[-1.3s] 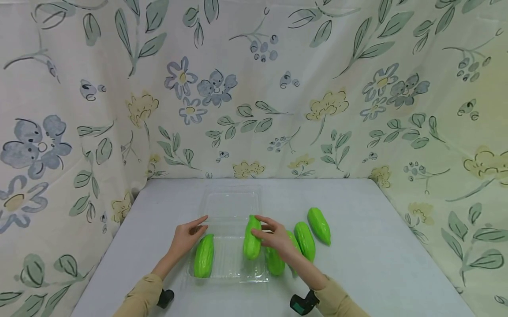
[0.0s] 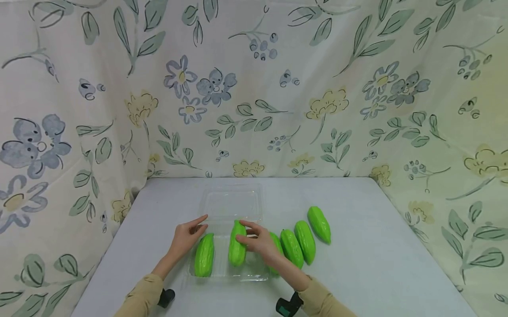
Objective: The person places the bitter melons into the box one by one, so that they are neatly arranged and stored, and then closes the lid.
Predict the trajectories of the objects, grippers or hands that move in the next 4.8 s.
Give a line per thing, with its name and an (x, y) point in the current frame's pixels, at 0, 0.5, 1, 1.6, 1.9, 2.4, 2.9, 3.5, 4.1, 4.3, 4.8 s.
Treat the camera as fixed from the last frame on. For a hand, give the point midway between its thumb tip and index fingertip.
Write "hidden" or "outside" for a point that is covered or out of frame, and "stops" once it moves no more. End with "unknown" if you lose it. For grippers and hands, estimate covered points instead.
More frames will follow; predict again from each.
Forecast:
green bitter melon: (237, 244) (235, 245) (230, 251) (224, 255) stops
right hand: (237, 231) (233, 233) (227, 238) (220, 243) stops

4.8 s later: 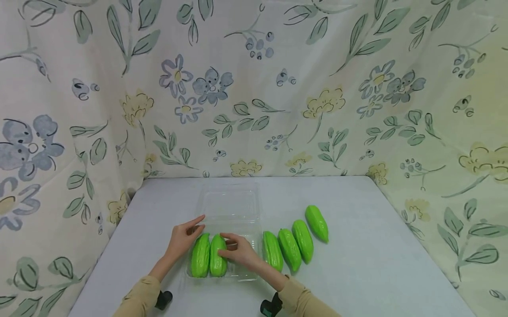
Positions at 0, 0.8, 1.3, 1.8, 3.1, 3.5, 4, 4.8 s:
right hand: (217, 246) (223, 244) (225, 242) (236, 237) (272, 216) (286, 210) (297, 204) (311, 197)

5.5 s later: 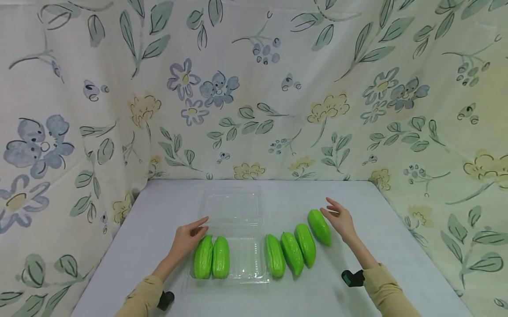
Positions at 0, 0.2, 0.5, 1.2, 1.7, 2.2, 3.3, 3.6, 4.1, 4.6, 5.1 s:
green bitter melon: (319, 227) (319, 227) (319, 227) (320, 227) (319, 227) (320, 226) (322, 226) (323, 224) (328, 216) (323, 218) (314, 219)
right hand: (325, 204) (325, 210) (321, 216) (319, 221) (319, 222) (319, 222) (324, 218) (326, 215) (332, 208) (325, 209) (317, 210)

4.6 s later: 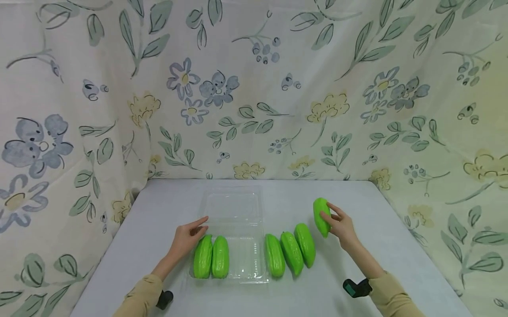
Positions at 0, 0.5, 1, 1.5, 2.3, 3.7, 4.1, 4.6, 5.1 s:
green bitter melon: (322, 217) (313, 218) (303, 220) (291, 223) (275, 228) (249, 238) (242, 243) (238, 250) (238, 253)
right hand: (325, 208) (316, 210) (306, 212) (294, 214) (276, 220) (249, 230) (243, 235) (238, 241) (238, 243)

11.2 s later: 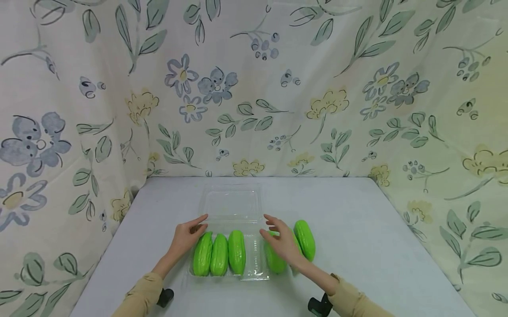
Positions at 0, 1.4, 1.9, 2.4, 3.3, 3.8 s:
right hand: (261, 224) (307, 209) (309, 214) (304, 226) (301, 229) (303, 231)

